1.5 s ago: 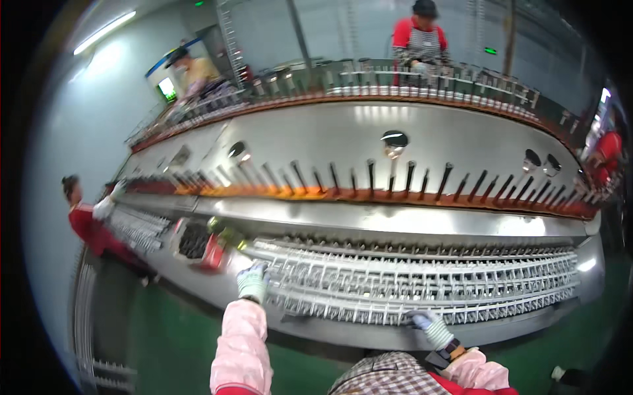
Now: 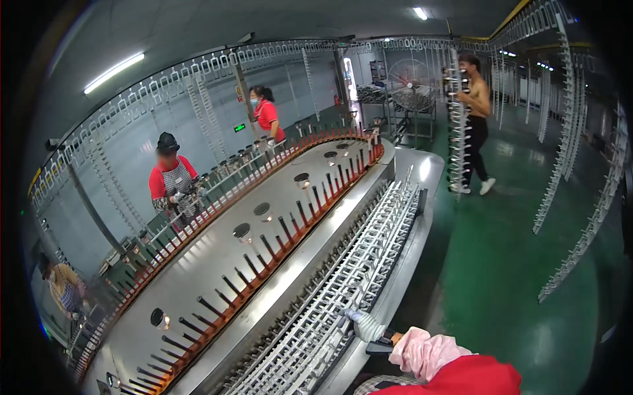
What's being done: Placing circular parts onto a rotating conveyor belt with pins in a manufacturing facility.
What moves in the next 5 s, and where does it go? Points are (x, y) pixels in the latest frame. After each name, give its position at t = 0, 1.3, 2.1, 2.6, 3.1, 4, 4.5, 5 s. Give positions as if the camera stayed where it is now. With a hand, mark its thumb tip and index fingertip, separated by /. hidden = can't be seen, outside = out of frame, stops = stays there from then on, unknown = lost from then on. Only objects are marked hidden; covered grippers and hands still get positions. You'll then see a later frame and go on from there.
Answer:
black round-headed part: (262, 210) (262, 210) (200, 266) outside outside outside outside outside
black round-headed part: (302, 180) (302, 180) (255, 254) (237, 298) outside outside outside outside
black round-headed part: (342, 147) (342, 147) (342, 147) (342, 147) (342, 147) (342, 147) (225, 281) (262, 347)
long white pronged rack: (351, 311) (323, 360) outside outside outside (340, 360) (338, 376) (325, 380)
left hand: outside outside (211, 310)/(211, 309) outside outside outside outside outside
right hand: (347, 311)/(339, 313) (353, 313)/(356, 318) (267, 281)/(267, 263) (233, 330)/(232, 327) outside outside (245, 306)/(243, 291) (270, 363)/(265, 358)

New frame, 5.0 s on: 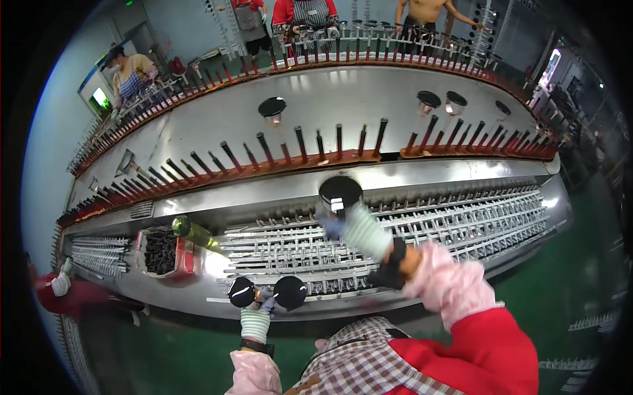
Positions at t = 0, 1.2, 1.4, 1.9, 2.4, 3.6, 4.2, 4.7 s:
black round-headed part: (241, 292) (246, 291) (245, 297) (238, 280) (238, 279) (232, 295) (225, 267) hidden
black round-headed part: (340, 195) (354, 278) stops
black round-headed part: (456, 100) (387, 99) (380, 92) (402, 251) (465, 260) stops
black round-headed part: (502, 109) (502, 109) (502, 109) (502, 109) (502, 109) (312, 70) (425, 249) (473, 259)
long white pronged rack: (386, 289) (398, 285) (394, 290) (413, 268) (407, 267) (395, 279) (395, 258) (440, 269)
left hand: (272, 297)/(269, 291) (275, 298)/(272, 289) (275, 301)/(271, 292) (270, 292)/(268, 286) (268, 286)/(262, 285) (261, 300)/(254, 296) (253, 284)/(249, 274) (312, 169)/(313, 167)
right hand: (326, 215)/(324, 207) (372, 142)/(382, 128) (356, 122)/(356, 122) (370, 280)/(369, 274) (400, 207)/(395, 204) (282, 114)/(277, 109) (388, 263)/(386, 253) (409, 279)/(397, 270)

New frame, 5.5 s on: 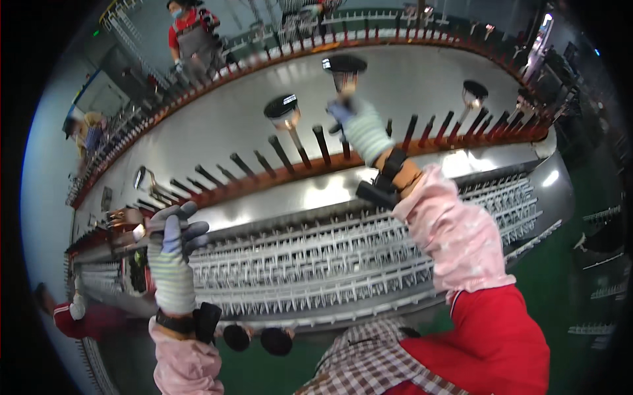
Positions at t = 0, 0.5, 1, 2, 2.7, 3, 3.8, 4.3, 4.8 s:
black round-headed part: (121, 220) (303, 327) (318, 281) (300, 310) stops
black round-headed part: (344, 67) (401, 276) (369, 263) (359, 297) stops
black round-headed part: hidden (501, 84) (501, 84) (429, 98) (405, 274) (401, 274) (416, 286) stops
black round-headed part: hidden hidden hidden hidden (528, 75) (528, 75) (483, 84) (465, 257) (454, 252)
long white pronged rack: (341, 318) (339, 302) (339, 278) (334, 303) (341, 275) (338, 276) (324, 296) (328, 278) (314, 280)
left hand: (170, 216)/(178, 210) (337, 305)/(343, 298) (335, 273)/(335, 268) (298, 308)/(296, 303) (309, 287)/(308, 285) (308, 290)/(305, 288) (284, 312)/(279, 305) (297, 292)/(298, 295) (288, 286)/(286, 286)
right hand: (330, 106)/(332, 106) (370, 290)/(364, 284) (370, 279)/(365, 271) (374, 133)/(369, 131) (374, 279)/(371, 267) (387, 283)/(379, 275) (411, 117)/(407, 118) (412, 274)/(411, 265) (399, 267)/(395, 262)

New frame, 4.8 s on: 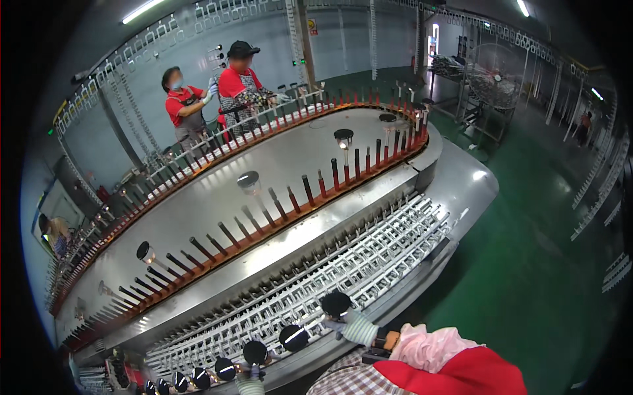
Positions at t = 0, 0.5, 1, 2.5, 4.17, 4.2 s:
black round-headed part: (336, 304) (345, 316) stops
black round-headed part: (343, 135) (343, 135) (318, 148) (382, 288) stops
black round-headed part: hidden hidden (419, 120) (354, 140) (433, 248) (433, 248)
long white pronged rack: (274, 352) (278, 355) (281, 370) (265, 375) (289, 355) (290, 354)
left hand: (252, 361)/(251, 361) (254, 365)/(252, 363) (254, 384)/(251, 382) (252, 387)/(242, 381) (324, 348)/(313, 351) (322, 347)/(311, 349)
right hand: (327, 323)/(326, 320) (353, 289)/(348, 289) (310, 173)/(312, 173) (347, 163)/(351, 162) (372, 142)/(372, 144) (371, 139)/(370, 141)

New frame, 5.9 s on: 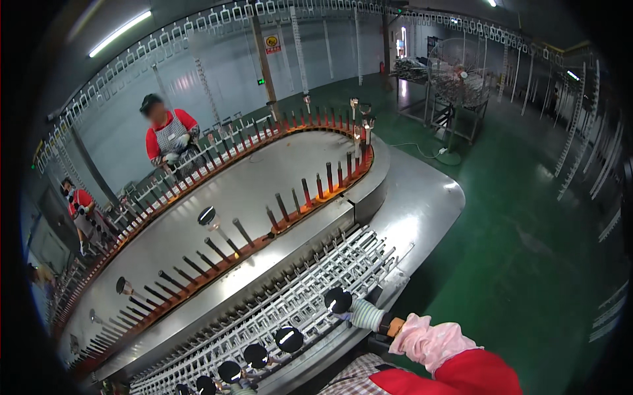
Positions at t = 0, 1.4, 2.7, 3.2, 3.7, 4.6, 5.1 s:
black round-headed part: (229, 371) (229, 371) (229, 371) (229, 371) (218, 381) (431, 297) (558, 155)
black round-headed part: (256, 355) (256, 355) (256, 355) (256, 355) (244, 371) (454, 234) (541, 111)
black round-headed part: (289, 339) (289, 339) (289, 339) (289, 339) (269, 360) (480, 161) (531, 61)
black round-headed part: (338, 300) (332, 291) (332, 291) (332, 291) (318, 330) (485, 87) (508, 11)
black round-headed part: hidden (357, 123) (372, 272) (363, 253) (357, 304) (502, 87) hidden
long white pronged rack: (243, 373) (299, 354) (258, 387) (257, 373) (224, 393) (474, 240) (451, 56)
left hand: (251, 384)/(240, 383) (242, 389)/(239, 391) (225, 394)/(227, 392) (226, 386)/(225, 384) outside (335, 187)/(333, 181) (468, 208)/(471, 208)
right hand: (334, 316)/(332, 312) (357, 194)/(355, 185) (360, 296)/(353, 291) (354, 283)/(351, 281) (363, 317)/(360, 309) (453, 269)/(453, 263) unknown

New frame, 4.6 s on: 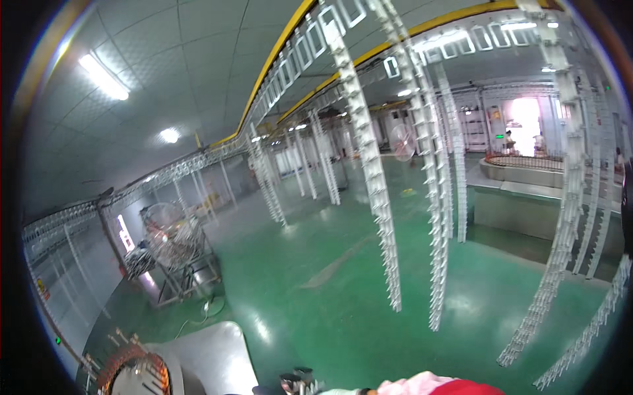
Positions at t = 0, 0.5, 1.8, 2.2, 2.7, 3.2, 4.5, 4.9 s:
black round-headed part: outside (284, 272) (463, 116) hidden hidden hidden hidden hidden
black round-headed part: outside (248, 233) (456, 90) hidden hidden hidden hidden hidden
black round-headed part: (221, 384) (221, 181) (448, 67) hidden hidden hidden hidden hidden
black round-headed part: (172, 262) (196, 135) (436, 48) hidden hidden hidden hidden hidden
black round-headed part: (170, 260) (202, 77) (454, 29) hidden hidden hidden hidden hidden
long white pronged rack: (302, 383) (141, 236) (411, 89) (421, 146) hidden hidden hidden hidden
bundle of white pronged racks: (433, 173) (433, 173) (426, 117) (398, 136) outside hidden hidden hidden
left hand: outside (262, 379)/(265, 372) (410, 183)/(413, 178) (423, 233)/(433, 229) unknown
right hand: outside (452, 258)/(470, 243) (474, 307)/(466, 308) (468, 333)/(457, 330) outside unknown

